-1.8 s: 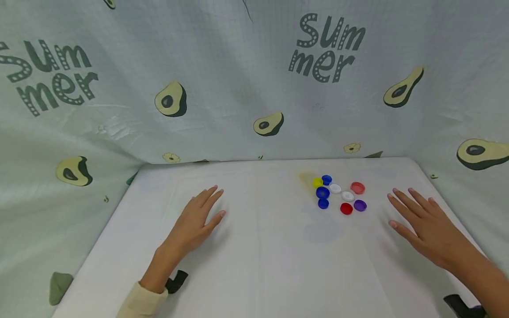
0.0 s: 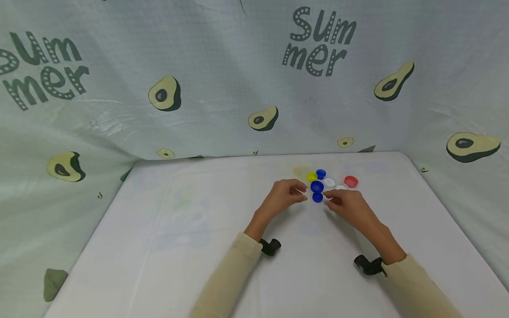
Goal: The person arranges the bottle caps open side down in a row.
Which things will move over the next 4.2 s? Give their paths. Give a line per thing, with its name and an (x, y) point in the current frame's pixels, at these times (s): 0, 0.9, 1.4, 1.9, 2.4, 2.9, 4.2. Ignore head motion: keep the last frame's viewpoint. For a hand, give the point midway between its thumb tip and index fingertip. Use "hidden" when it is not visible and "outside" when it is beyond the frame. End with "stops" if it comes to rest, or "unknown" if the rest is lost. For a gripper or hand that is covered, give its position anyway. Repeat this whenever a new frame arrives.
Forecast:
small dark blue bottle cap: (317, 197) (318, 197) (320, 196) (322, 185) (318, 182) (319, 180) (305, 181)
left hand: (304, 194) (310, 195) (314, 195) (316, 185) (312, 181) (312, 179) (300, 182)
right hand: (321, 200) (318, 200) (319, 199) (321, 188) (318, 185) (320, 183) (305, 184)

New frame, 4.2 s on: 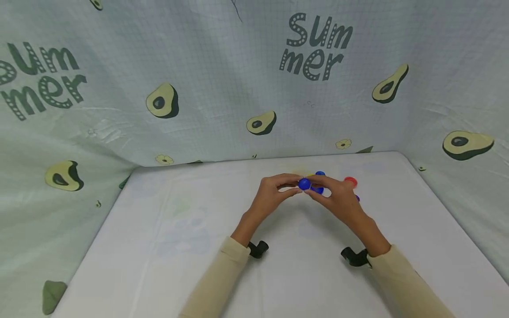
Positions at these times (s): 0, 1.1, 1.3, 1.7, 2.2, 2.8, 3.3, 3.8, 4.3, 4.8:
small dark blue bottle cap: (305, 184) (267, 185) (264, 185) (252, 188) (237, 182) (225, 177) (221, 175) (219, 178) (219, 184) (219, 183)
left hand: (299, 185) (262, 186) (258, 185) (246, 188) (231, 182) (220, 177) (215, 176) (214, 179) (214, 184) (213, 184)
right hand: (304, 187) (267, 187) (264, 186) (251, 188) (236, 183) (224, 177) (219, 175) (217, 179) (217, 184) (217, 183)

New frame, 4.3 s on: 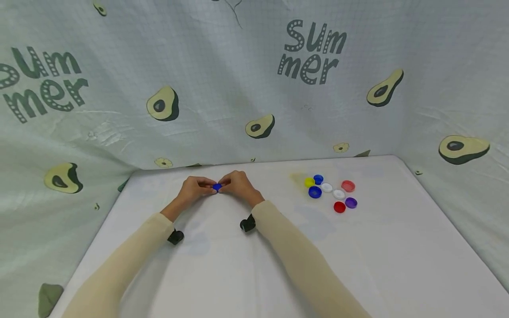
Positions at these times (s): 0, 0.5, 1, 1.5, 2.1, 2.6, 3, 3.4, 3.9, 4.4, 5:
left hand: (212, 187) (212, 187) (208, 189) (229, 198) (269, 199) (299, 202) (318, 205) (328, 206) (333, 206) stops
right hand: (215, 187) (215, 186) (222, 189) (267, 211) (327, 219) (345, 219) (344, 218) (344, 215) stops

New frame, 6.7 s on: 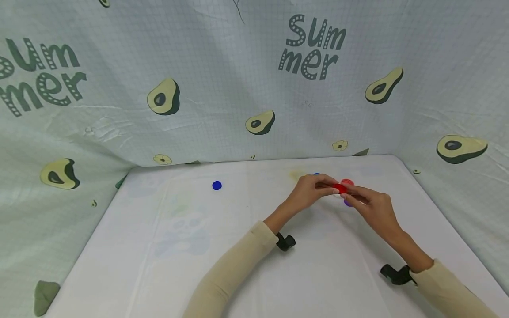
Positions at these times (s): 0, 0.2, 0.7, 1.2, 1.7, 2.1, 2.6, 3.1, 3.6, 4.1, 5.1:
red bottle cap: (340, 188) (340, 186) (342, 185) (342, 183) (341, 185) (327, 186) (314, 187) (300, 185) (282, 184) (267, 182) (246, 182)
left hand: (334, 188) (335, 187) (335, 185) (334, 183) (333, 184) (321, 187) (309, 187) (296, 186) (277, 185) (263, 183) (242, 184)
right hand: (342, 195) (342, 193) (342, 189) (344, 186) (340, 189) (327, 190) (313, 190) (301, 188) (282, 187) (268, 184) (246, 184)

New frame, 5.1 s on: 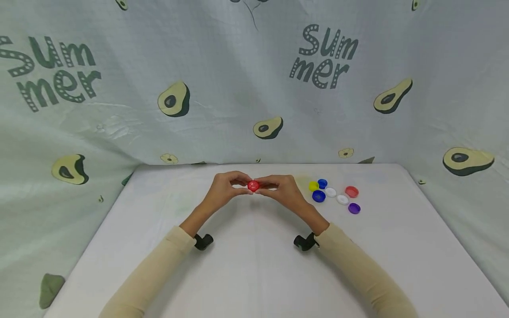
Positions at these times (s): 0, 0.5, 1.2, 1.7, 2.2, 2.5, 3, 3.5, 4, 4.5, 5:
red bottle cap: (253, 185) (249, 184) (242, 181) (236, 180) (234, 182) (234, 184) stops
left hand: (249, 187) (245, 186) (236, 182) (231, 182) (228, 183) (229, 185) (228, 187) (228, 187) (243, 183) (269, 189) (297, 194)
right hand: (253, 187) (249, 185) (239, 182) (234, 182) (232, 183) (231, 185) (231, 186) (234, 186) (261, 188) (289, 195) (337, 199)

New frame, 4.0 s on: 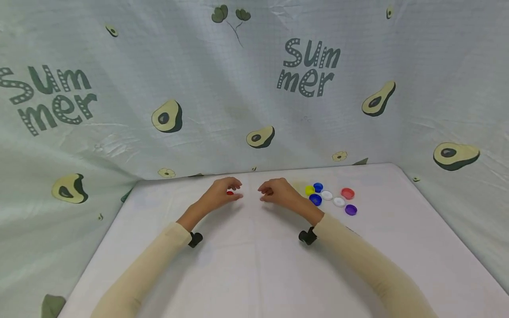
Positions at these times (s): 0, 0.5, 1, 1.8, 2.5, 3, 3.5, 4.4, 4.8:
purple bottle cap: (351, 209) (351, 209) (351, 209) (351, 209) (350, 210) (349, 210) (348, 206) (345, 198) (346, 195)
left hand: (239, 191) (264, 196) (292, 199) (337, 204) (342, 211) (343, 210) (342, 205) (341, 199) (339, 194)
right hand: (256, 195) (284, 201) (331, 202) (353, 208) (351, 212) (349, 212) (348, 208) (347, 201) (346, 198)

